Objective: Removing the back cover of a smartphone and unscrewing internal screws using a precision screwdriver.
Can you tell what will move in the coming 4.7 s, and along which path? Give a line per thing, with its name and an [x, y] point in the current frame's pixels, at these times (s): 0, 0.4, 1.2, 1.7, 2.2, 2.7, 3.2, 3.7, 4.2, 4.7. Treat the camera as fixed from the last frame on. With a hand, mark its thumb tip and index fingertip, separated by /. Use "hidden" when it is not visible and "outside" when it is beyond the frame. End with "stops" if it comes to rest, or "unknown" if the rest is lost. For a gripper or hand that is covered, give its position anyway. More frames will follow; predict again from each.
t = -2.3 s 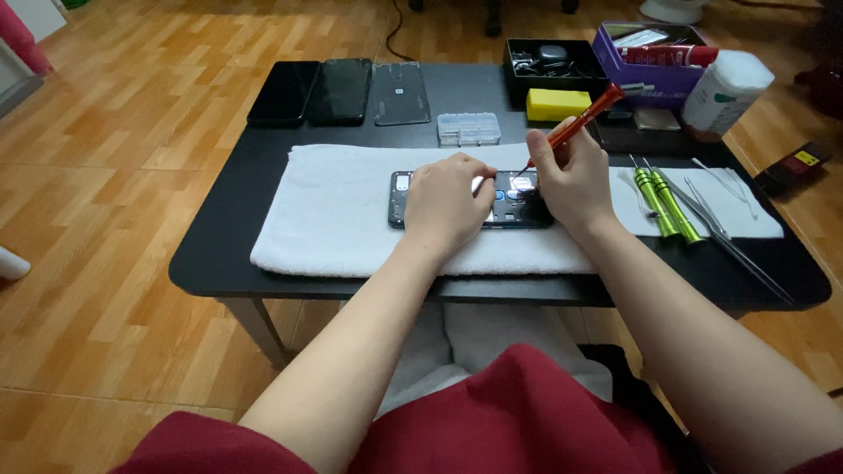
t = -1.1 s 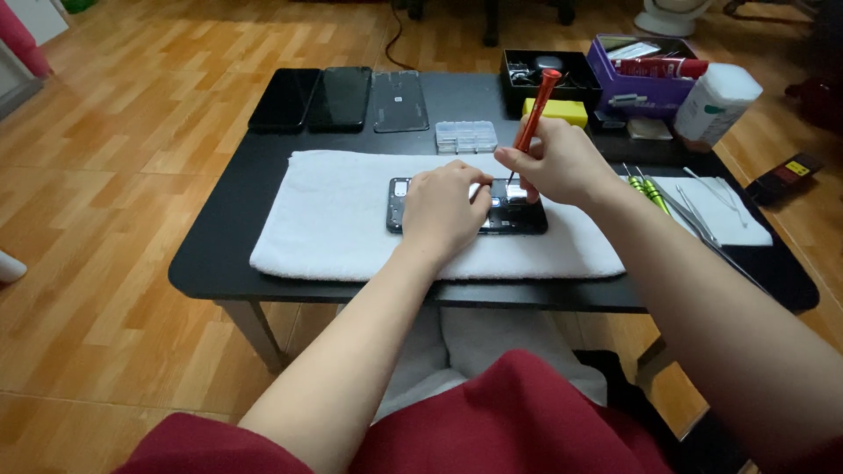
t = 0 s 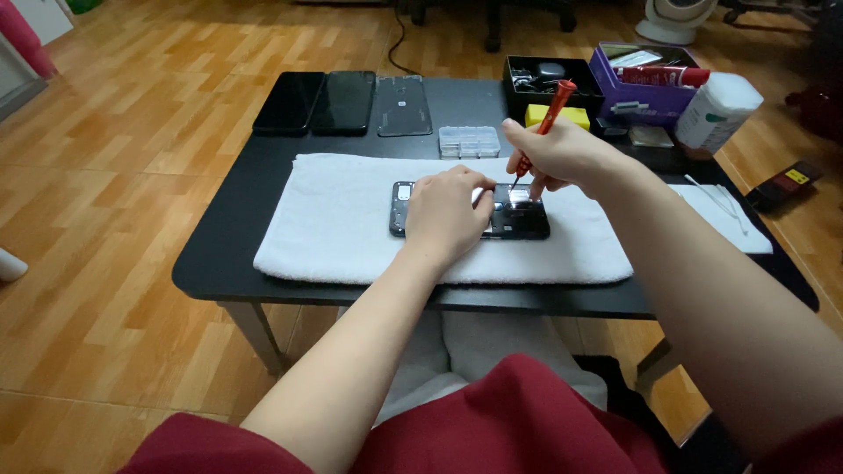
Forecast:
right hand: [501, 128]/[510, 170] [506, 142]/[510, 155] [511, 135]/[518, 149] [512, 156]/[514, 152] [506, 155]/[511, 157] [502, 139]/[510, 156] [515, 142]/[521, 135] [518, 141]/[531, 123] [532, 153]/[527, 145] [513, 153]/[524, 157]

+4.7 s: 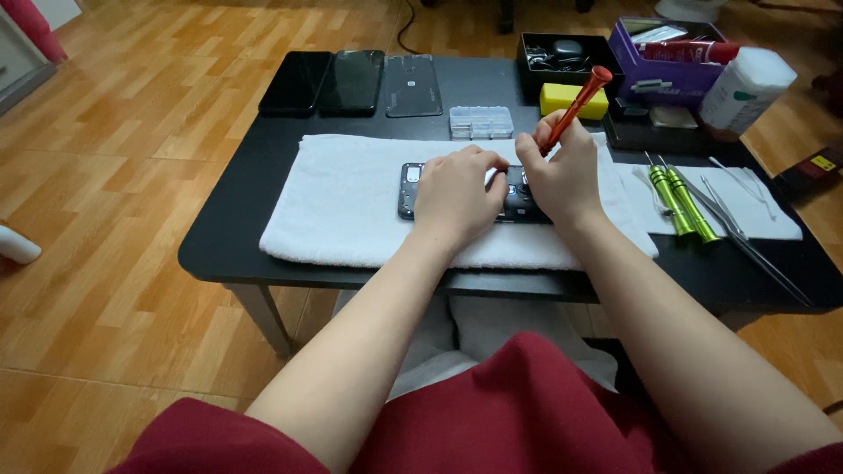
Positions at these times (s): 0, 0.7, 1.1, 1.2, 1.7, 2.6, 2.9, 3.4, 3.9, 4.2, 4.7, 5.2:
red precision screwdriver: [565, 121] [561, 109] [557, 105] [552, 104] [560, 111] [551, 111] [551, 112] [565, 113] [559, 111] [551, 110] [556, 112] [560, 109]
right hand: [528, 133]/[539, 137] [542, 85]/[533, 138] [525, 92]/[531, 136] [519, 97]/[526, 140] [526, 137]/[534, 153] [524, 155]/[521, 158] [510, 136]/[515, 157] [521, 143]/[530, 148] [521, 154]/[534, 158] [518, 157]/[524, 158] [515, 159]/[523, 166] [511, 113]/[523, 160]

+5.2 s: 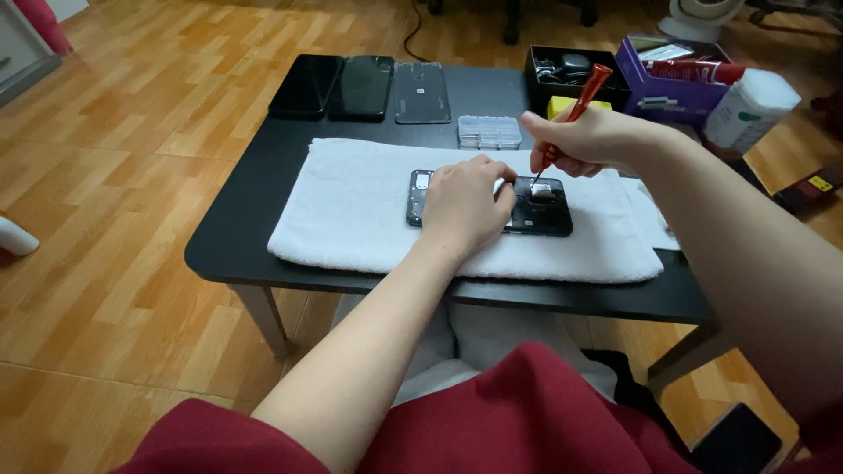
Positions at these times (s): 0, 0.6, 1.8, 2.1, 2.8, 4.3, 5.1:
red precision screwdriver: [570, 121] [586, 127] [580, 131] [584, 130] [573, 127] [583, 133] [591, 137]
right hand: [522, 123]/[532, 169] [533, 158]/[560, 164] [539, 139]/[545, 147] [543, 138]/[549, 147] [541, 170]/[537, 167] [552, 178]/[542, 168] [548, 170]/[554, 167]

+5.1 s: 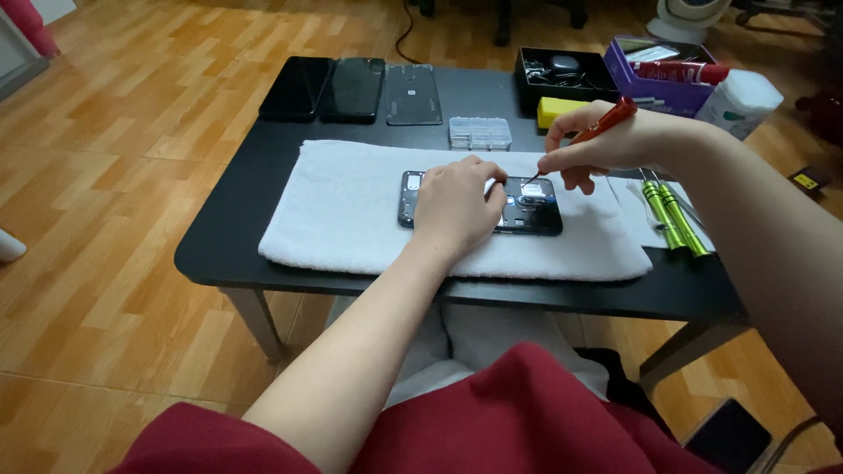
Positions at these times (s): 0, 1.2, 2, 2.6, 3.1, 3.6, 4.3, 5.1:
red precision screwdriver: [581, 138] [577, 135] [577, 143] [574, 132] [578, 136] [578, 142] [588, 118] [573, 180]
right hand: [539, 171]/[545, 168] [536, 158]/[544, 160] [552, 189]/[538, 174] [534, 142]/[535, 172] [543, 167]/[546, 166] [552, 180]/[541, 169] [558, 118]/[545, 137] [544, 189]/[534, 175]

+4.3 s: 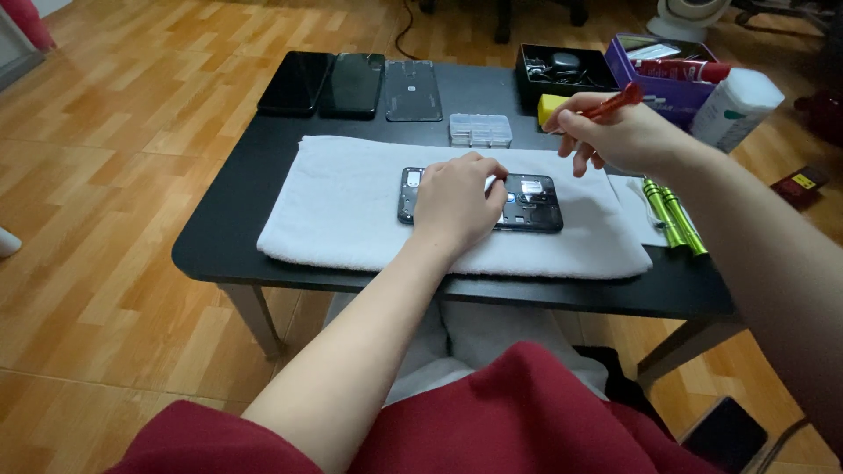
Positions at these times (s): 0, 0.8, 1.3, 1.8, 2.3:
red precision screwdriver: [589, 115] [573, 177] [552, 178] [544, 180] [543, 183]
right hand: [558, 115]/[545, 133] [544, 186]/[534, 172] [546, 195]/[523, 175] [555, 205]/[520, 172] [555, 203]/[521, 171]

